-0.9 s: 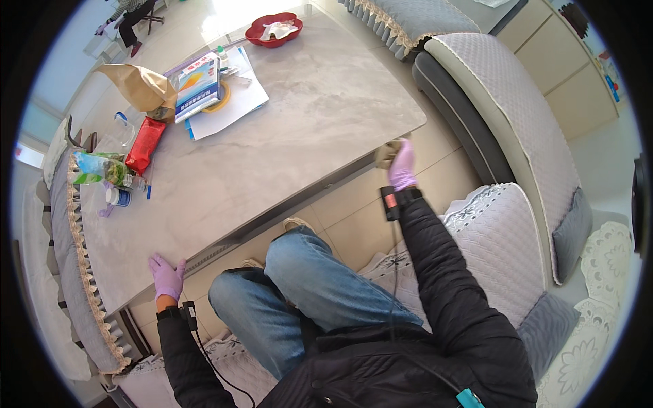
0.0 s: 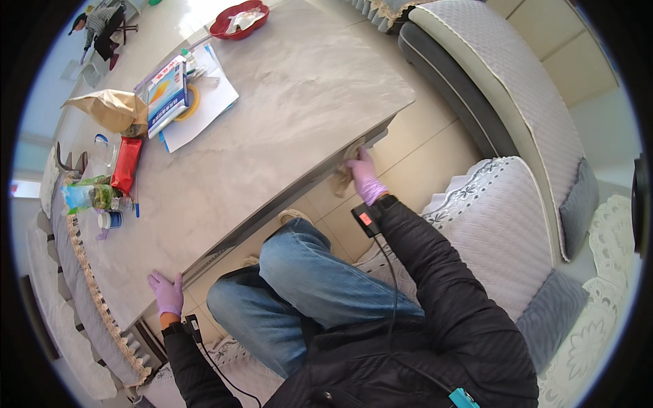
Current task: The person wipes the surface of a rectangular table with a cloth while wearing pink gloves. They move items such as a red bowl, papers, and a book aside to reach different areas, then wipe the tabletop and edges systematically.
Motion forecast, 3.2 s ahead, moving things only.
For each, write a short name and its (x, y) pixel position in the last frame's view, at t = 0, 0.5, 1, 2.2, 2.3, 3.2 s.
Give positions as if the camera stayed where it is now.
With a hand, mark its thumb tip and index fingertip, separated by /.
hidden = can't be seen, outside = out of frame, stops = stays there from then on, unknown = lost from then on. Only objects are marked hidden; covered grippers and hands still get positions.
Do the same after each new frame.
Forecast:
beige cleaning cloth: (345, 171) (330, 185) (375, 163) (240, 145) (242, 194) (383, 78)
left hand: (180, 271)/(150, 265) (181, 277)/(152, 269) (183, 281)/(153, 271) (188, 270)/(158, 273) (188, 272)/(161, 272) (177, 282)/(163, 276)
right hand: (349, 153)/(360, 137) (338, 167)/(340, 156) (376, 142)/(375, 138) (263, 159)/(244, 140) (269, 194)/(249, 190) (386, 93)/(382, 78)

